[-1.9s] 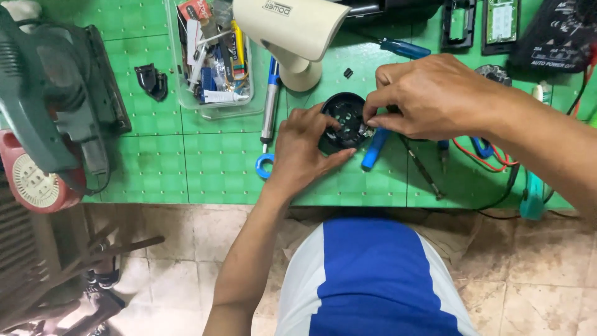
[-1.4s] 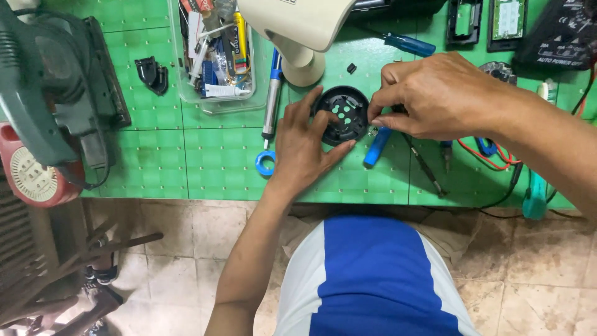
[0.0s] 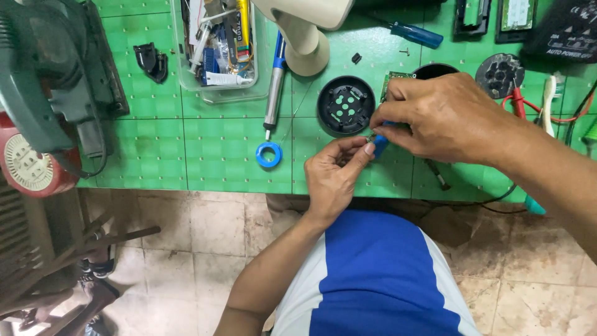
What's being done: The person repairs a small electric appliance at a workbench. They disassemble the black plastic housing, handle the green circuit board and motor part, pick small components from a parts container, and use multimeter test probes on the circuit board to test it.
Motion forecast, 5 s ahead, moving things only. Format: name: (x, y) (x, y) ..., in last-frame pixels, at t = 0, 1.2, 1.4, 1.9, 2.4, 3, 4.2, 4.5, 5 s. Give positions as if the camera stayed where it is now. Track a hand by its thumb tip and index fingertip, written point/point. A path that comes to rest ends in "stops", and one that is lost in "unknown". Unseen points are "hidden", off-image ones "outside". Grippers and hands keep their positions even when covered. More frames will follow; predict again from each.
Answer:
right hand: (381, 127)/(376, 121) (378, 131)/(376, 124) (378, 131)/(375, 126) (380, 132)/(376, 128) (378, 135)/(369, 129) (375, 142)/(379, 136) (374, 143)/(377, 140) (374, 146)/(377, 144) (378, 140)/(383, 144)

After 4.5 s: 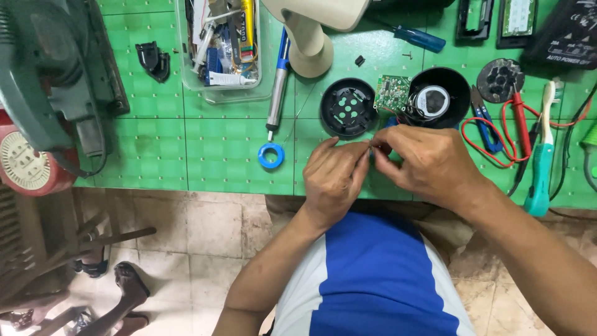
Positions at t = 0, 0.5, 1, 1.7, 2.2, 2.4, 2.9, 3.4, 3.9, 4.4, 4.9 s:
left hand: (368, 149)/(369, 145) (369, 154)/(364, 134) (376, 158)/(358, 134) (374, 160)/(360, 132) (373, 158)/(361, 139) (371, 159)/(361, 139) (369, 156)/(359, 137) stops
right hand: (375, 148)/(379, 146) (380, 142)/(385, 146) (380, 147)/(383, 151) (380, 149)/(383, 152) (419, 53)/(418, 43) (391, 54)/(394, 54) (369, 53)/(373, 54) (377, 53)/(378, 51) (374, 54)/(383, 55) (378, 44)/(359, 15) (415, 20)/(423, 13)

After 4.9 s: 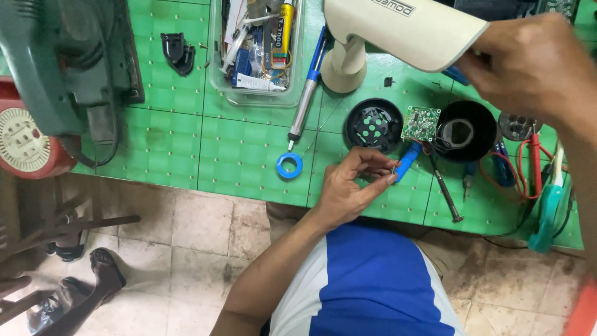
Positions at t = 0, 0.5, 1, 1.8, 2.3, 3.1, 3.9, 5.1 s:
left hand: (395, 180)/(387, 160) (394, 177)/(384, 160) (395, 176)/(387, 161) (396, 174)/(390, 163) (387, 176)/(384, 166) (204, 49)/(216, 30) (230, 27)/(228, 28) (234, 30)/(232, 24)
right hand: (455, 53)/(464, 48) (549, 188)/(543, 171) (489, 211)/(480, 204) (502, 170)/(498, 161) (504, 163)/(497, 157) (493, 170)/(488, 158) (501, 176)/(496, 164) (487, 182)/(482, 171)

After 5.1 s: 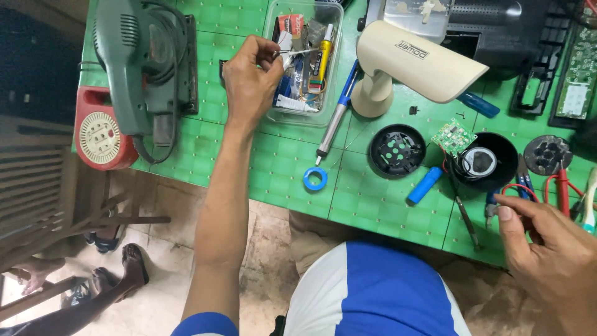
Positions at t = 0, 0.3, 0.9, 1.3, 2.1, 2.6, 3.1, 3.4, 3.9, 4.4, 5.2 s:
yellow and silver glue tube: (322, 62) (322, 62) (322, 62) (322, 62) (322, 62) (322, 62) (322, 62) (320, 53) (300, 35) (295, 25) (288, 28)
left hand: (279, 58)/(278, 53) (278, 55)/(276, 55) (272, 52)/(278, 49) (267, 61)/(281, 65) (271, 87)/(297, 33) (280, 79)/(293, 43) (327, 67)/(293, 41) (310, 53)/(289, 37) (297, 57)/(292, 32) (296, 54)/(328, 23) (303, 55)/(297, 40)
right hand: (504, 207)/(501, 197) (501, 210)/(499, 197) (499, 208)/(495, 198) (497, 208)/(492, 201) (493, 210)/(490, 200) (491, 211)/(485, 204) (455, 212)/(454, 204) (453, 213)/(449, 206) stops

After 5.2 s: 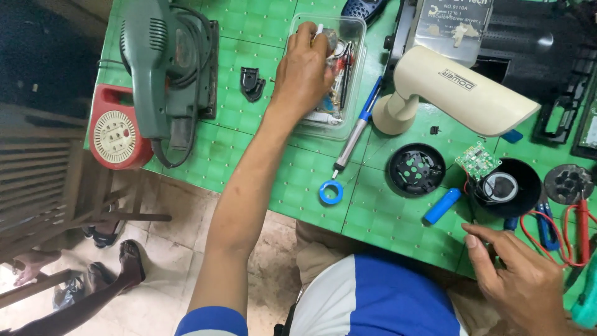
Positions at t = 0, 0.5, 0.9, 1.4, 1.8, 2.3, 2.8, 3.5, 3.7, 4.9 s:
yellow and silver glue tube: (316, 39) (340, 76) stops
left hand: (328, 66)/(324, 51) (303, 45)/(306, 13) (287, 74)/(297, 44) (272, 78)/(295, 32) (276, 94)/(292, 88) (299, 82)/(286, 73) (279, 102)/(285, 98) (290, 97)/(286, 93) (294, 87)/(292, 81) (327, 81)/(305, 80)
right hand: (471, 236)/(467, 229) (468, 233)/(461, 227) (463, 232)/(458, 226) (467, 235)/(460, 227) (465, 236)/(460, 228) (468, 239)/(463, 229) (463, 238)/(458, 230) (466, 240)/(460, 231) (464, 240)/(460, 231) (458, 243)/(454, 235)

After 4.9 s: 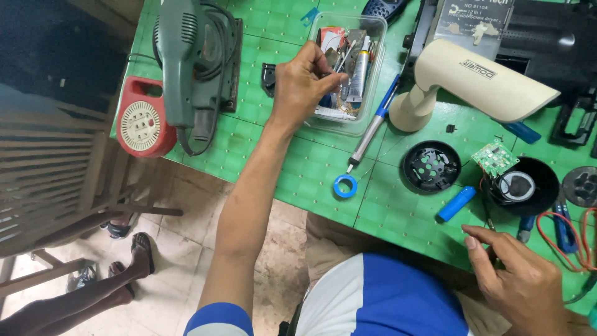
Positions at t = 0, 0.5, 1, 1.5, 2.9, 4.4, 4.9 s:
small dark replacement component: (340, 77) (322, 61) (328, 61) (327, 63) (331, 62) (329, 77) (363, 121)
left hand: (347, 77)/(326, 75) (317, 49)/(332, 52) (326, 67)/(329, 41) (329, 66)/(336, 49) (328, 62)/(330, 58) (323, 78)/(323, 74) (355, 125)/(358, 116)

